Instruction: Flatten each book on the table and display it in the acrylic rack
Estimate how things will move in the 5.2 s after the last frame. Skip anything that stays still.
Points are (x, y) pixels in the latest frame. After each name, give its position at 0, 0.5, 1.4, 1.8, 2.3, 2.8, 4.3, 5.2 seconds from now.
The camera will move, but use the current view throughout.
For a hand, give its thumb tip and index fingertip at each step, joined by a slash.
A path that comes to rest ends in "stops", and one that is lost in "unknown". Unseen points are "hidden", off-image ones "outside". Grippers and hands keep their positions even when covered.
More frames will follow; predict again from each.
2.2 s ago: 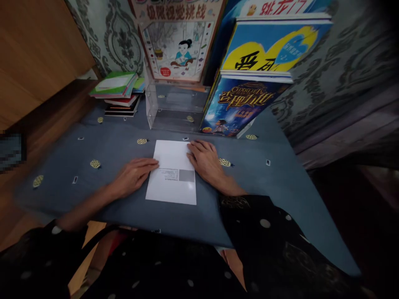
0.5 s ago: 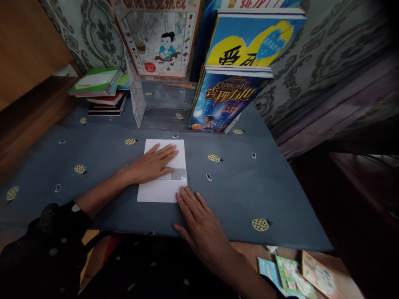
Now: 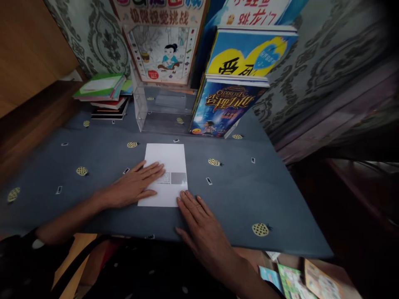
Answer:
white booklet with gray lines: (164, 174) (164, 174) (184, 167) (178, 172) (181, 171) (185, 170) (173, 175) (179, 170)
left hand: (157, 192)/(167, 171) (158, 173)/(163, 154) (147, 151)/(160, 151) (157, 162)/(161, 149) (184, 160)/(188, 147) (195, 164)/(203, 155) (165, 151)/(172, 146) (171, 140)/(168, 138)
right hand: (180, 224)/(174, 197) (183, 236)/(175, 205) (208, 152)/(206, 166) (199, 163)/(194, 162) (196, 167)/(192, 169) (202, 164)/(196, 163) (169, 211)/(160, 195) unknown

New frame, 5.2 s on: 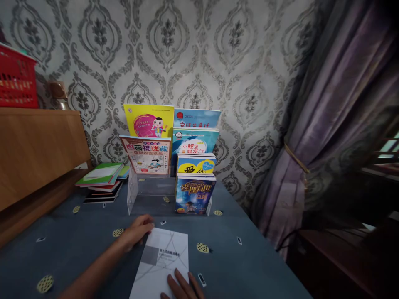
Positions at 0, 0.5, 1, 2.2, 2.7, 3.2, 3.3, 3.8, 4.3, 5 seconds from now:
white booklet with gray lines: (163, 265) (163, 264) (156, 257) (145, 152) (147, 155) (149, 155) (148, 155) (149, 155) (148, 158) (149, 159)
left hand: (156, 225)/(153, 221) (154, 237)/(151, 239) (135, 263)/(144, 266) (131, 157)/(133, 157) (132, 160)/(131, 158) (136, 160)/(132, 157) (137, 161)/(131, 157) (139, 164)/(133, 160) (138, 165)/(134, 162) (100, 183)/(100, 178)

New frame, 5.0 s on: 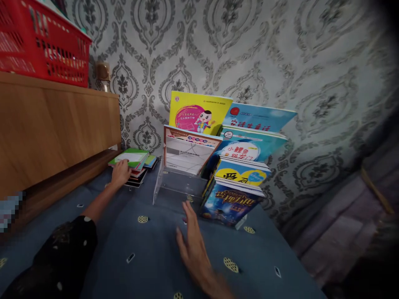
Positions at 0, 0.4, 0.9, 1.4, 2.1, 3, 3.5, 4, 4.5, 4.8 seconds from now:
green and white book: (130, 158) (130, 158) (134, 157) (134, 164) (126, 187) (131, 265) (190, 276) (197, 271) stops
left hand: (129, 168)/(130, 163) (132, 168)/(133, 167) (132, 166)/(134, 167) (128, 180)/(132, 169) (105, 207)/(116, 200) (116, 243)/(124, 219) (168, 273)/(169, 237) (172, 250)/(167, 224) (185, 250)/(185, 225) (192, 250)/(194, 230)
right hand: (182, 227)/(184, 204) (181, 242)/(182, 219) (181, 242)/(178, 222) (180, 243)/(175, 227) (178, 245)/(171, 234) (175, 245)/(169, 235) (194, 254)/(187, 239) (196, 262)/(188, 246) stops

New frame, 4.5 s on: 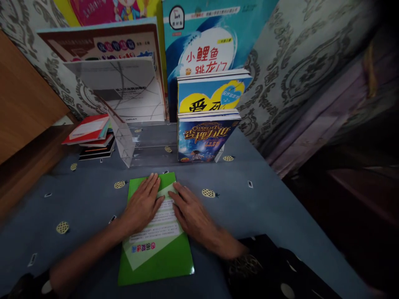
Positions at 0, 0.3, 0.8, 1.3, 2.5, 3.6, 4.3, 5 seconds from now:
left hand: (164, 198)/(162, 177) (170, 195)/(172, 178) (172, 199)/(178, 178) (160, 189)/(174, 169) (173, 219)/(186, 205) (171, 253)/(186, 229) (129, 174)/(146, 169) (133, 178)/(147, 173)
right hand: (176, 204)/(167, 193) (176, 204)/(166, 192) (175, 203)/(165, 192) (173, 191)/(164, 185) (173, 183)/(166, 174) (172, 186)/(166, 178) (147, 192)/(142, 184) (128, 213)/(123, 206)

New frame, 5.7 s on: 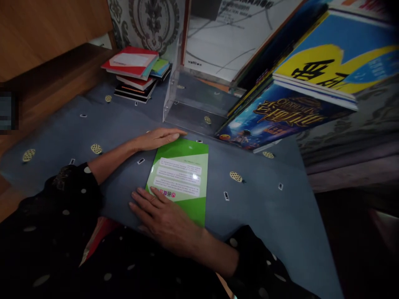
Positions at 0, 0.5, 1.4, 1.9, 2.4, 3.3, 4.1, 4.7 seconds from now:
green and white book: (178, 179) (177, 178) (178, 181) (178, 181) (178, 182) (179, 181) (175, 191) (181, 169)
left hand: (180, 135)/(187, 135) (181, 146)/(187, 138) (191, 151)/(199, 142) (199, 150)/(215, 147) (201, 151)/(216, 149) (201, 166)/(216, 163) (195, 180)/(217, 179) (201, 160)/(218, 158)
right hand: (137, 228)/(129, 206) (178, 213)/(177, 185) (188, 168)/(195, 151) (196, 165)/(197, 149) (200, 168)/(201, 154) (198, 185)/(199, 167) (183, 245)/(195, 198) (192, 212)/(198, 177)

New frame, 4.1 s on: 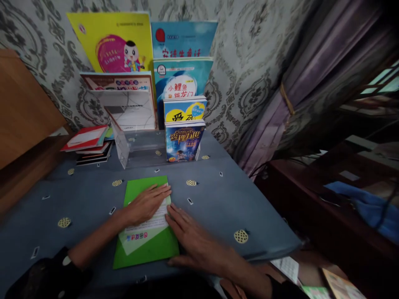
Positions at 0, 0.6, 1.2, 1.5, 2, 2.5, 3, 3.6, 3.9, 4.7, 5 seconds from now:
green and white book: (147, 219) (147, 199) (147, 195) (146, 195) (145, 199) (144, 197) (137, 199) (137, 195) stops
left hand: (161, 201)/(174, 192) (160, 185)/(171, 177) (161, 186)/(170, 179) (161, 196)/(172, 188) (164, 223)/(176, 212) (161, 229)/(177, 217) (153, 230)/(170, 218) (150, 226)/(167, 217) (146, 233)/(165, 220) (125, 191)/(127, 182) (129, 185)/(130, 177)
right hand: (169, 266)/(163, 215) (167, 231)/(160, 197) (165, 224)/(160, 201) (165, 222)/(160, 213) (171, 232)/(165, 229) (173, 215)/(165, 213) (164, 210)/(157, 207) (158, 197)/(151, 190) (155, 184)/(151, 176) (154, 189)/(152, 180) (154, 190)/(152, 180)

